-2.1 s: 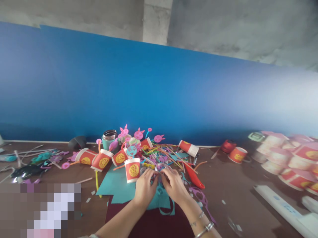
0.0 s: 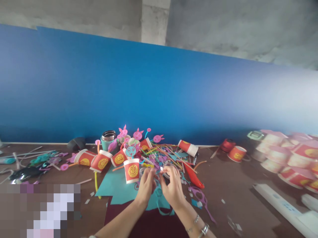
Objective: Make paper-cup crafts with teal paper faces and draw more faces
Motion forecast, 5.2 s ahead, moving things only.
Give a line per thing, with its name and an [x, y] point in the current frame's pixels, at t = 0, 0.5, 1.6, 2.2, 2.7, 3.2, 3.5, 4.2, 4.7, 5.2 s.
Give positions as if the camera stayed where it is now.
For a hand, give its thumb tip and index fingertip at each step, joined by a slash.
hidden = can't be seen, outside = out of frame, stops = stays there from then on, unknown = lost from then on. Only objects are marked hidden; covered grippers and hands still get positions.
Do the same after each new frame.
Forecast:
left hand: [153, 168]/[157, 173] [156, 171]/[155, 178] [160, 175]/[158, 181] [160, 174]/[159, 179] [158, 173]/[157, 178] [157, 174]/[157, 177] [156, 174]/[158, 179] [157, 175]/[158, 179] [158, 175]/[159, 178] [157, 172]/[155, 178]
right hand: [163, 174]/[162, 172] [163, 172]/[162, 174] [161, 171]/[165, 180] [161, 170]/[163, 178] [164, 170]/[162, 173] [161, 173]/[158, 175] stops

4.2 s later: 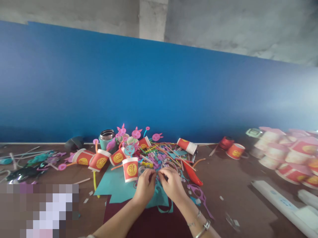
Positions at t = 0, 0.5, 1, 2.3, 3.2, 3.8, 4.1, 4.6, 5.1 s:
red paper cup with teal cat face and straw arms: [131, 169] [131, 169] [131, 169] [138, 172] stops
small teal paper paw cutout: [157, 171] [158, 171] [156, 170] [156, 163] [156, 159] [152, 158] [151, 159] [150, 158] [151, 161]
left hand: [156, 174]/[157, 177] [157, 173]/[157, 177] [156, 170]/[154, 176] [142, 179]/[137, 174] stops
right hand: [161, 172]/[157, 175] [161, 169]/[158, 172] [160, 174]/[157, 174] [157, 162]/[159, 161] [155, 164]/[156, 155] [153, 160]/[154, 154] [152, 161]/[154, 155] [151, 159]/[152, 160] [151, 162]/[152, 161]

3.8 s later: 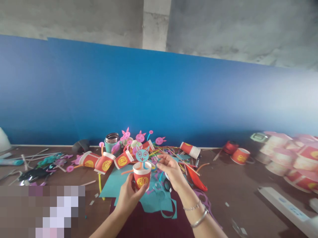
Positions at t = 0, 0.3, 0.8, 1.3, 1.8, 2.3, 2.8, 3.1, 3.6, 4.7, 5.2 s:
red paper cup with teal cat face and straw arms: [142, 176] [142, 177] [141, 175] [143, 176] [142, 174] [144, 176] [143, 177] [138, 173] stops
white tape roll: hidden hidden hidden hidden hidden hidden hidden hidden [173, 174] [171, 173] [166, 166]
small teal paper paw cutout: [156, 161] [155, 162] [154, 162] [155, 165] [154, 167] [154, 165] [154, 165] [149, 160] [145, 161] stops
left hand: [147, 182]/[141, 178] [147, 183]/[141, 179] [147, 181]/[141, 175] [147, 183]/[141, 177] [147, 182]/[140, 175] [148, 183]/[142, 176] [147, 183]/[141, 176] [142, 177]/[135, 177] [136, 175]/[129, 177] [159, 178]/[160, 177] [158, 178]/[161, 169]
right hand: [157, 164]/[158, 157] [156, 165]/[158, 159] [155, 162]/[156, 164] [155, 165]/[156, 164] [155, 168]/[155, 163] [153, 166]/[155, 170] [155, 164]/[161, 174] [154, 166]/[151, 166] [140, 192]/[141, 190] [170, 178]/[171, 176] [168, 172]/[167, 174]

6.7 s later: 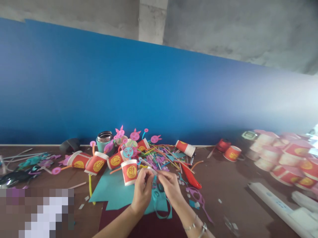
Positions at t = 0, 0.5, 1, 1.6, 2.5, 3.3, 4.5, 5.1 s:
left hand: [153, 173]/[153, 177] [150, 171]/[153, 174] [150, 171]/[154, 175] [146, 169]/[153, 175] [146, 168]/[154, 166] [152, 171]/[155, 168] [154, 174]/[155, 178] [155, 174]/[156, 178]
right hand: [158, 173]/[154, 179] [162, 172]/[158, 172] [160, 173]/[159, 177] [159, 174]/[158, 176] [156, 180]/[155, 182] [157, 178]/[154, 179] [158, 174]/[154, 175] [164, 169]/[162, 173]

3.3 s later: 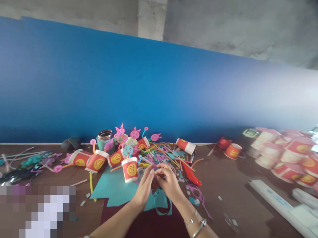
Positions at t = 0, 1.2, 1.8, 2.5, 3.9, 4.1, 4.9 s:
red paper cup with teal cat face and straw arms: [130, 170] [130, 170] [130, 170] [130, 170] hidden [143, 181] [146, 184]
small teal paper paw cutout: [155, 171] [155, 171] [156, 171] [156, 171] [143, 169] [134, 172] [137, 167]
left hand: [152, 169]/[155, 166] [154, 172]/[155, 175] [155, 172]/[156, 175] [154, 173]/[154, 170] unknown
right hand: [157, 175]/[154, 176] [158, 172]/[155, 173] [164, 167]/[162, 171] [160, 168]/[161, 175] [148, 169]/[147, 172] [139, 170]/[137, 174] [140, 168]/[141, 170]

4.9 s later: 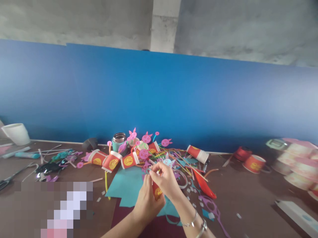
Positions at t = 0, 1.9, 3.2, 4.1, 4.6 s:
red paper cup with teal cat face and straw arms: [157, 189] [154, 180] [158, 183] stops
small teal paper paw cutout: [148, 171] hidden [144, 165] stops
right hand: [152, 172]/[152, 174] [155, 168]/[154, 158] [157, 182]/[155, 177] [161, 179]/[157, 175] [158, 182]/[156, 176]

